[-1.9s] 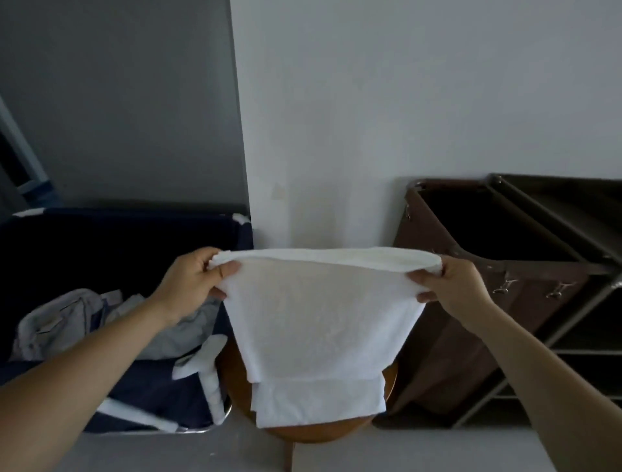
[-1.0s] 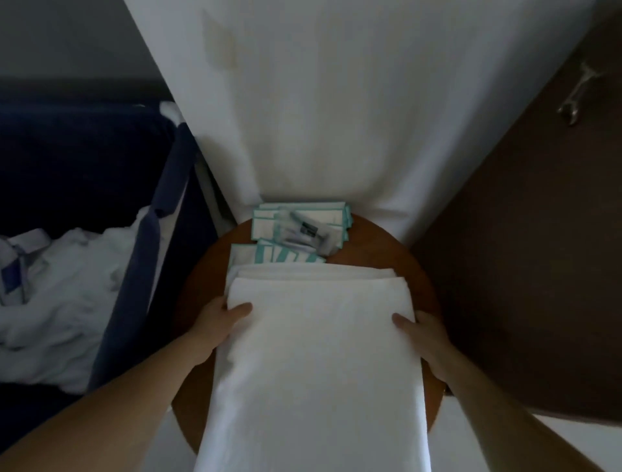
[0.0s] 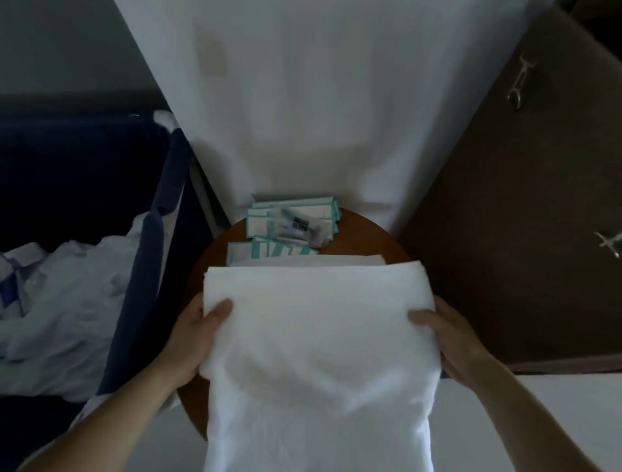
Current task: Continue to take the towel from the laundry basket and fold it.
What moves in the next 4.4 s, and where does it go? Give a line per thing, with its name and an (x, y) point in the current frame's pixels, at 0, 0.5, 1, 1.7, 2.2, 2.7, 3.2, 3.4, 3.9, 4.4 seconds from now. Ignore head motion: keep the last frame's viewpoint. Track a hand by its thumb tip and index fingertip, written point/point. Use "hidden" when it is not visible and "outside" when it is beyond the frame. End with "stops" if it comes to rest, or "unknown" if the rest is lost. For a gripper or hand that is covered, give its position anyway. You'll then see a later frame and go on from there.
white folded towel: (320, 365) (318, 359) (319, 362) (319, 361) (321, 361) (319, 294) (312, 355) (311, 351) (316, 354) (319, 354)
left hand: (230, 301)/(234, 290) (252, 325)/(246, 326) (249, 339)/(241, 332) (227, 443)/(215, 437) (238, 408)/(222, 421) (206, 282)/(216, 270) (234, 421)/(237, 414) (234, 402)/(225, 400) (233, 402)/(227, 402) (231, 404)/(229, 403)
right hand: (406, 319)/(403, 299) (389, 310)/(397, 310) (393, 364)/(395, 360) (411, 413)/(415, 433) (382, 406)/(402, 409) (399, 266)/(415, 263) (385, 367)/(400, 359) (389, 367)/(401, 365) (397, 381)/(407, 386) (400, 387)/(409, 394)

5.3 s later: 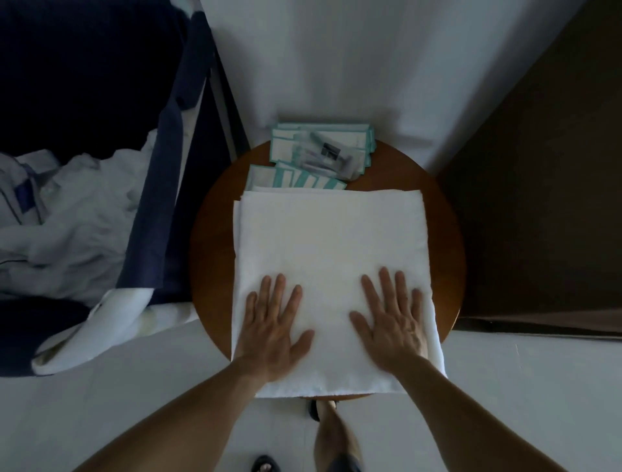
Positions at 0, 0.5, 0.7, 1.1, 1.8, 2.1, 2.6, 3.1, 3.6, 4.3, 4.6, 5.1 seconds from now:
white crumpled towel: (102, 195) (102, 195) (102, 195) (102, 195) (118, 163) outside hidden hidden (198, 298) hidden hidden hidden
left hand: (309, 329)/(294, 287) (248, 193)/(219, 144) (123, 173)/(81, 122) (60, 175)/(37, 146) (52, 181)/(31, 151) outside unknown
right hand: (357, 311)/(370, 275) (267, 186)/(282, 142) (147, 128)/(158, 71) (97, 180)/(112, 147) (118, 190)/(125, 183) outside unknown

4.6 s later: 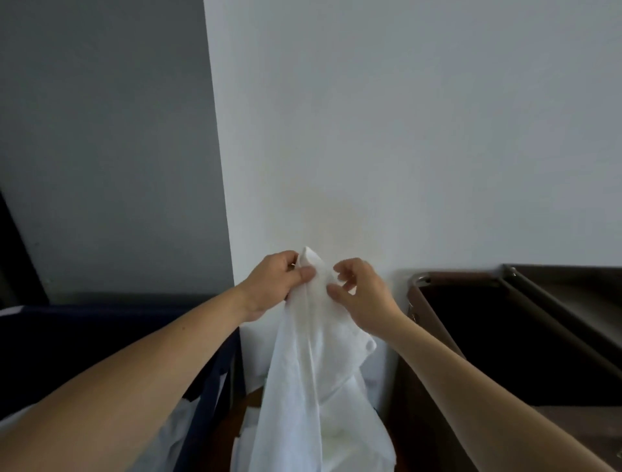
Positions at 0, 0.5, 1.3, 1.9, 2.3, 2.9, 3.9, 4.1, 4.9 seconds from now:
white crumpled towel: (316, 375) (322, 380) (311, 390) (311, 386) (298, 392) (298, 400) (309, 378) (300, 376) (292, 411)
left hand: (313, 268)/(309, 271) (283, 300)/(282, 296) (303, 268)/(310, 279) (248, 304)/(245, 314) (271, 307)/(265, 308) (297, 298)/(297, 300) (276, 273)/(269, 296) (290, 245)/(279, 259) (293, 276)/(290, 285)
right hand: (327, 285)/(336, 278) (360, 258)/(369, 269) (312, 313)/(327, 281) (354, 297)/(369, 311) (319, 288)/(319, 290) (286, 305)/(294, 296) (300, 280)/(305, 239) (288, 272)/(295, 279) (294, 317)/(294, 288)

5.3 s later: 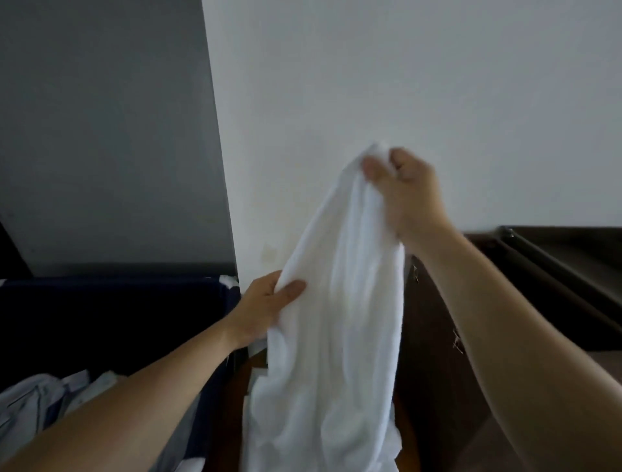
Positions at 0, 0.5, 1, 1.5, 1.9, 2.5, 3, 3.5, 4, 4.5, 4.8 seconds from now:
white crumpled towel: (335, 331) (322, 368) (368, 306) (328, 371) (347, 334) (350, 391) (348, 400) (344, 341) (302, 316) (302, 327) (295, 310)
left hand: (303, 282)/(306, 284) (344, 236)/(337, 245) (272, 269)/(261, 271) (321, 274)/(305, 277) (275, 238)/(275, 249) (321, 273)/(335, 290) (323, 308)/(331, 309) (288, 200)/(282, 214) (301, 159)/(300, 172) (298, 170)/(301, 178) (242, 155)/(243, 166)
right hand: (360, 163)/(378, 184) (322, 276)/(323, 267) (431, 102)/(436, 121) (306, 297)/(308, 291) (355, 224)/(352, 224) (326, 279)/(327, 284) (314, 296)/(324, 289) (325, 268)/(337, 244) (323, 241)/(327, 229) (305, 254)/(311, 256) (315, 248)/(327, 259)

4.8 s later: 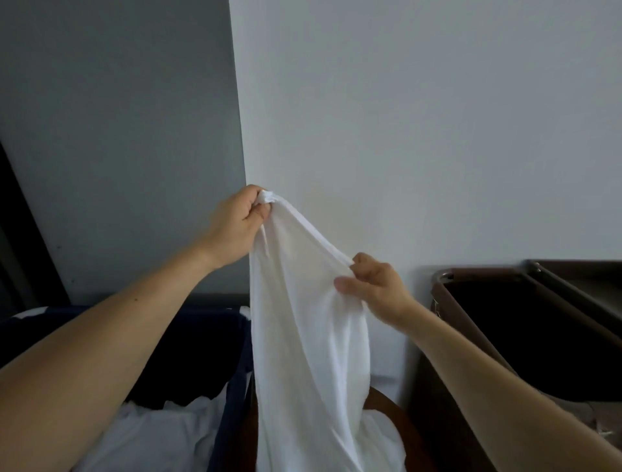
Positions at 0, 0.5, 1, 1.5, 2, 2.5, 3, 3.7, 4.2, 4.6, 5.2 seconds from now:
white crumpled towel: (313, 346) (316, 336) (314, 347) (297, 347) (288, 354) (309, 344) (315, 357) (333, 385) (328, 394) (327, 370) (312, 380)
left hand: (267, 199)/(267, 208) (243, 170)/(247, 175) (267, 178)/(265, 188) (256, 171)/(259, 179) (248, 173)/(241, 189) (226, 176)/(229, 185) (246, 196)/(251, 195) (301, 270)/(324, 274) (324, 289)/(322, 291) (325, 238)/(326, 239) (276, 246)/(275, 253)
right hand: (333, 284)/(345, 295) (333, 259)/(356, 265) (356, 310)/(349, 306) (329, 363)/(322, 353) (311, 366)/(324, 372) (377, 319)/(381, 324) (396, 349)/(396, 329) (336, 282)/(336, 290) (346, 317)/(351, 318) (351, 317)/(358, 317) (371, 377)/(385, 391)

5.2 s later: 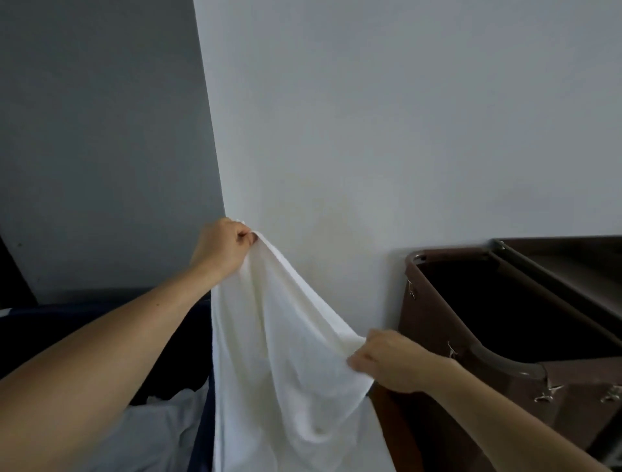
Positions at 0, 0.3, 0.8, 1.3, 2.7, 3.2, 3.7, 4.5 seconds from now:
white crumpled towel: (290, 360) (299, 356) (301, 365) (315, 353) (322, 398) (324, 402) (314, 370) (294, 345)
left hand: (249, 232)/(249, 239) (241, 240)/(235, 254) (247, 242)/(245, 254) (250, 244)/(243, 255) (335, 285)/(332, 290) (339, 294)/(335, 290) (295, 250)/(297, 240) (260, 213)/(264, 198)
right hand: (346, 354)/(360, 366) (389, 305)/(404, 313) (398, 331)/(412, 351) (430, 308)/(438, 302) (343, 291)/(338, 312) (349, 303)/(334, 315) (359, 302)/(355, 281) (353, 350)/(349, 338)

